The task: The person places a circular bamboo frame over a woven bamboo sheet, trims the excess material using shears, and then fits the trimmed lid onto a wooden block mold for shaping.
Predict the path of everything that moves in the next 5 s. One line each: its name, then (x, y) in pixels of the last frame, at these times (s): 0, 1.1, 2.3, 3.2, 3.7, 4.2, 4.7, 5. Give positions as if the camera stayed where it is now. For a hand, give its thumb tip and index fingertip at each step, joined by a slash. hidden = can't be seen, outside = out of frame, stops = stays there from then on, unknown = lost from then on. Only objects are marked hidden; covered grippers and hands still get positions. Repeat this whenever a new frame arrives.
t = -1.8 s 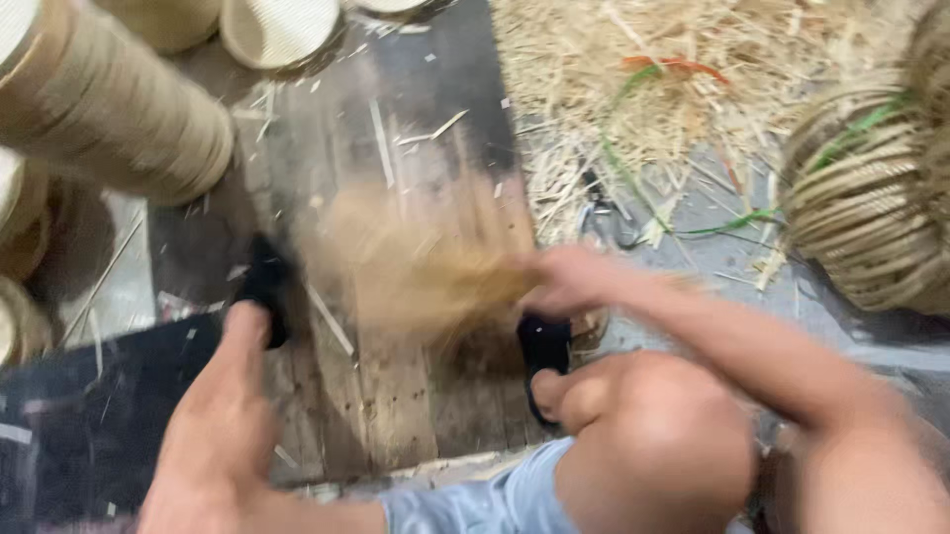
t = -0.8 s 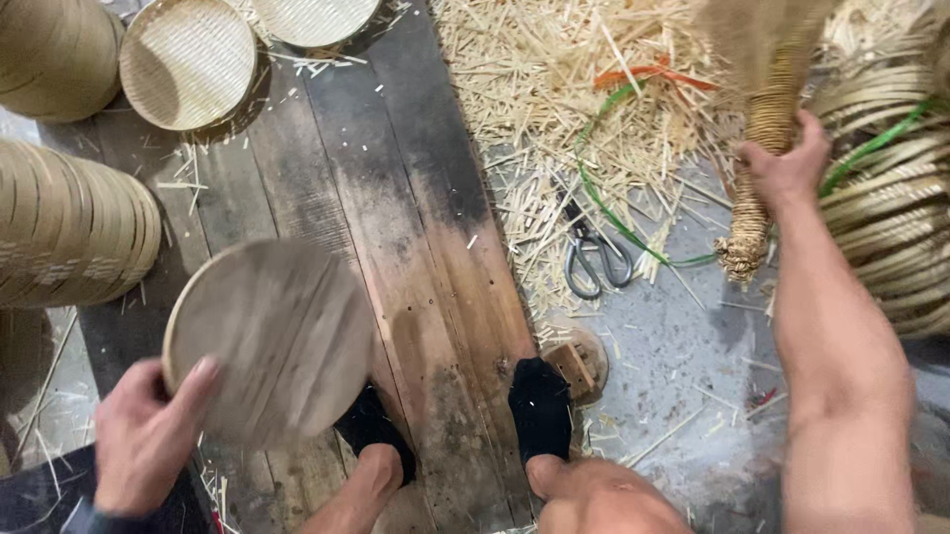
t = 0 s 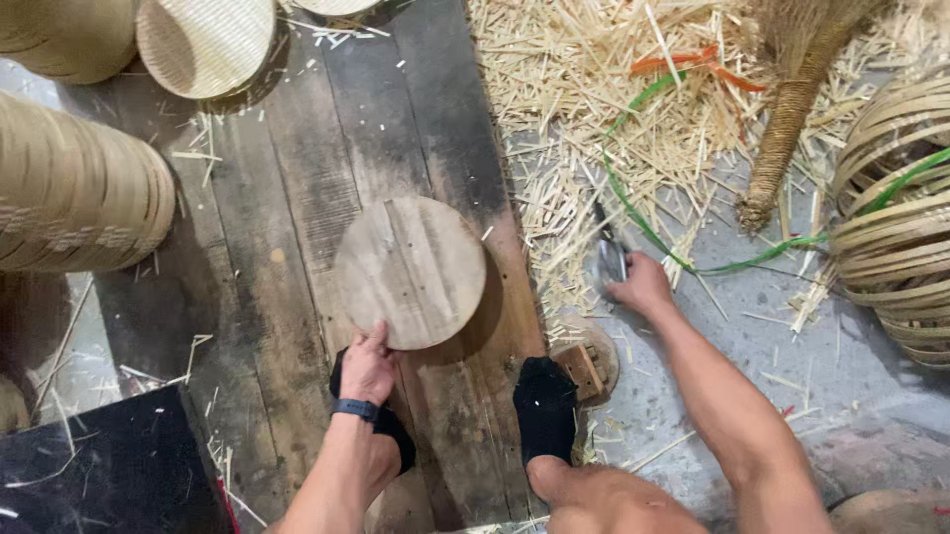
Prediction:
large flat wooden disc: (410, 273) outside hidden hidden hidden hidden hidden hidden
grey-handled shears: (607, 249) hidden (636, 435) outside outside outside outside outside
round wooden mold with block handle: hidden hidden outside outside outside outside (885, 487) (603, 203)
left hand: (379, 320)/(381, 320) outside (425, 425)/(425, 410) (457, 380)/(472, 358) outside outside (815, 455)/(843, 433) (545, 192)/(534, 179)
right hand: (607, 289)/(624, 268) (509, 267)/(522, 281) (606, 424)/(621, 416) outside outside outside outside outside

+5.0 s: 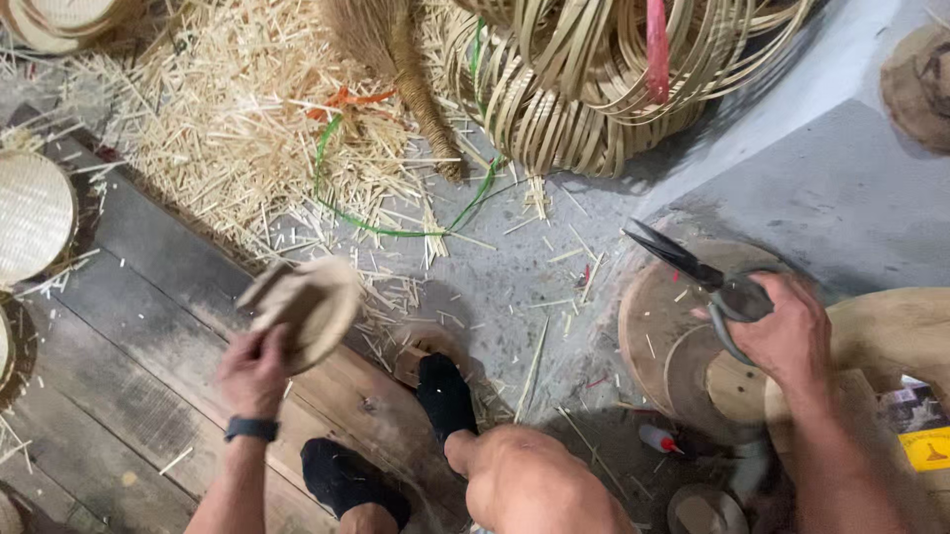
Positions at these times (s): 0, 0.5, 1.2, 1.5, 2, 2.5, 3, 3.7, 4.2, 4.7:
grey-handled shears: (718, 285) (597, 128) (599, 104) (626, 172) (645, 305) (633, 308) (510, 346) (568, 351) (530, 341) (384, 324)
round wooden mold with block handle: (304, 311) (224, 419) (220, 445) (215, 445) (223, 418) (223, 418) (223, 418) (223, 418) (249, 409) (277, 412)
large bundle of bamboo hoops: (623, 52) (623, 52) (575, 48) (579, 68) (493, 210) (421, 264) (458, 254) (504, 221) stops
left hand: (280, 333)/(275, 330) (213, 457)/(202, 455) (239, 478)/(210, 479) (242, 477)/(225, 477) (299, 419)/(211, 450) (342, 323)/(258, 338) (368, 275)/(363, 280) (377, 331)/(372, 326) (258, 429)/(244, 430) (212, 206)/(154, 167)
right hand: (703, 315)/(747, 290) (574, 131)/(570, 155) (577, 113)/(577, 118) (608, 189)/(608, 198) (621, 329)/(630, 342) (660, 331)/(679, 314) (502, 359)/(530, 356) (559, 364)/(591, 353) (546, 361)/(561, 341) (380, 258)/(401, 244)

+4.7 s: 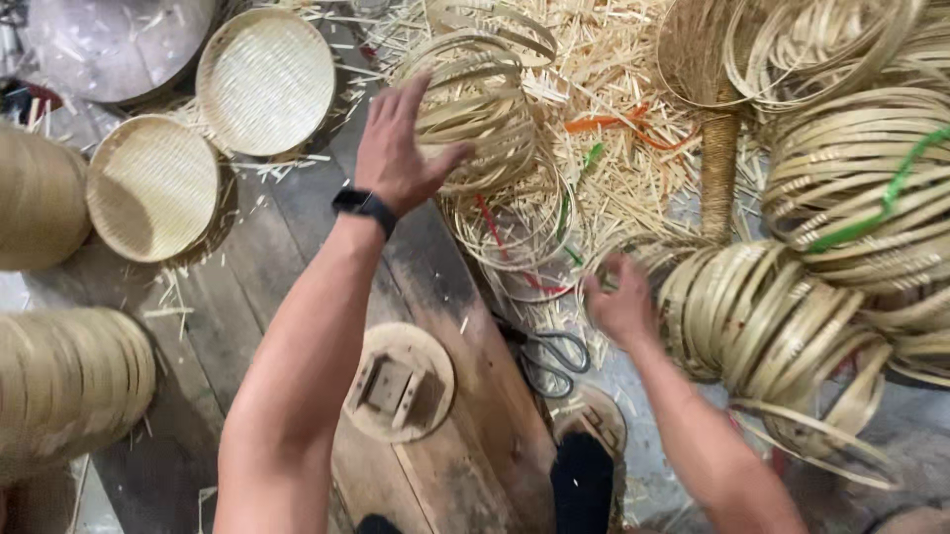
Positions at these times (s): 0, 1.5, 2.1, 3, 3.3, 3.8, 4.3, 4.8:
round wooden mold with block handle: (396, 383) (396, 383) (396, 383) (448, 381) (468, 397) (467, 402) (462, 418) (462, 418)
small bunch of bamboo hoops: (475, 111) outside outside stops
left hand: (459, 151)/(421, 70) outside outside outside outside outside outside outside
right hand: (582, 278)/(606, 266) outside/(921, 452) (517, 489)/(517, 448) (449, 431)/(461, 385) (485, 403)/(491, 389) (527, 421)/(523, 434) (558, 422)/(556, 432) (581, 453)/(578, 458)

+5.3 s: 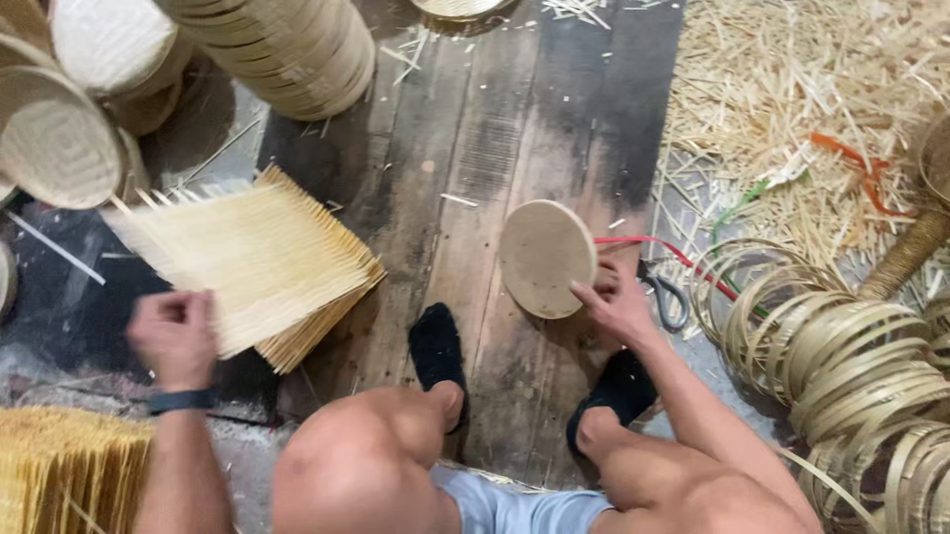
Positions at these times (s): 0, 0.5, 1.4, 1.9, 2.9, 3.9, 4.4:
large bundle of bamboo hoops: (839, 363) (839, 363) (839, 363) (839, 363) (916, 349) (869, 352) (869, 352)
single woven bamboo sheet: (237, 264) (531, 190) (560, 260) (561, 265) (558, 258) (573, 252) (573, 252)
single bamboo hoop: hidden hidden hidden hidden (891, 244) (750, 307) (664, 355)
left hand: (203, 294)/(188, 301) (449, 208)/(445, 200) (514, 267)/(506, 259) (518, 267)/(505, 257) (515, 265)/(497, 262) (683, 213)/(698, 223) (620, 185)/(622, 265)
right hand: (582, 290)/(598, 265) (664, 281)/(630, 282) (632, 274)/(642, 266) (708, 291)/(727, 288) (906, 249)/(912, 254) (782, 251)/(782, 210) (631, 261)/(635, 251)

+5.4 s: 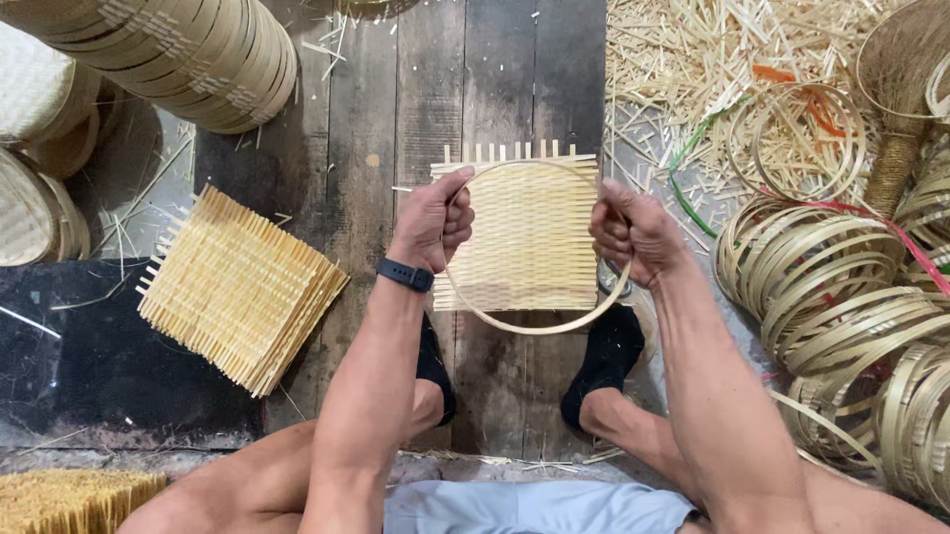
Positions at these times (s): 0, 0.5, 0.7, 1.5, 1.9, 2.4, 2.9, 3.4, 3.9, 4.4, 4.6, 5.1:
single woven bamboo sheet: (515, 231) (515, 231) (515, 231) (514, 227) (509, 226) (509, 226) (509, 226) (501, 211) (512, 207) (504, 242) (509, 235) (521, 223)
single bamboo hoop: (534, 246) (513, 224) (509, 233) (512, 237) (509, 238) (508, 235) (509, 240) (506, 228) (513, 226) (504, 244) (509, 235) (517, 220)
left hand: (464, 170)/(457, 198) (441, 207)/(438, 208) (446, 235)/(437, 226) (448, 239)/(443, 244) (448, 243)/(436, 236) (447, 242)/(437, 234) (445, 243)/(438, 238) (472, 191)/(463, 174) (499, 167)/(494, 168) (496, 173)/(487, 184) (513, 188)/(504, 176) (491, 274)/(504, 247)
right hand: (611, 183)/(605, 225) (580, 214)/(585, 210) (568, 225)/(576, 214) (574, 232)/(582, 228) (573, 227)/(579, 221) (570, 224)/(578, 218) (572, 230)/(578, 224) (470, 294)/(479, 230) (478, 271)/(480, 237) (520, 183)/(521, 193) (591, 132)/(585, 137) (615, 267)/(629, 241)

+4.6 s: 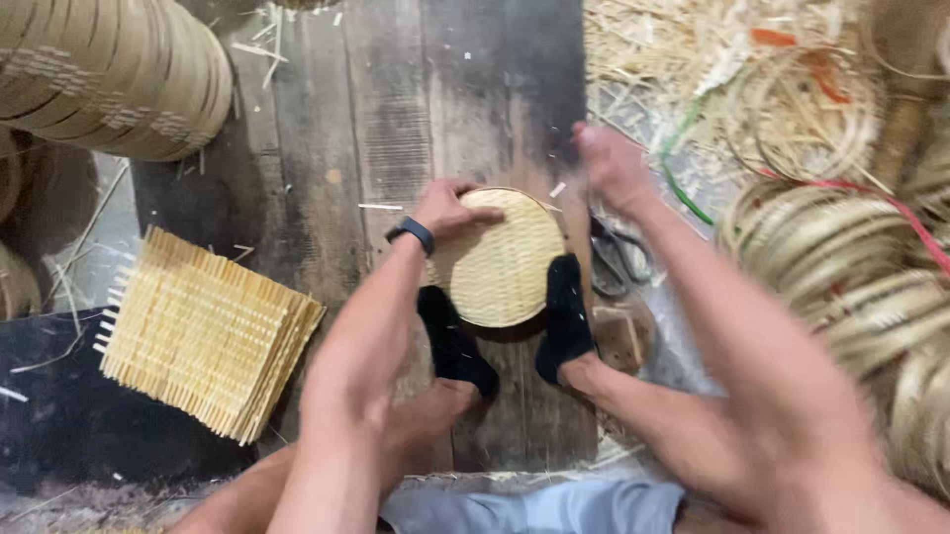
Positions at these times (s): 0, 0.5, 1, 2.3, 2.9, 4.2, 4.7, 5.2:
grey-handled shears: (610, 248) (610, 248) (610, 232) (618, 207) (599, 201) (608, 205) (593, 202) (613, 207)
round wooden mold with block handle: hidden (508, 234) (508, 213) (529, 226) (532, 235) (530, 230) stops
single woven bamboo sheet: (499, 257) (510, 243) (511, 222) (526, 232) (523, 238) (519, 230) stops
single bamboo hoop: (499, 257) (506, 241) (508, 222) (526, 232) stops
left hand: (497, 205)/(486, 189) (484, 303)/(494, 275) (520, 242)/(512, 188) (550, 260)/(547, 204) (530, 272)/(560, 225) (551, 255)/(528, 188) (563, 243)/(525, 205) (546, 267)/(544, 219)
right hand: (582, 131)/(575, 133) (622, 270)/(636, 239) (627, 269)/(630, 256) (632, 219)/(643, 206) (617, 211)/(629, 208) (623, 234)/(641, 209) (609, 217)/(625, 203) (623, 216)/(640, 215)

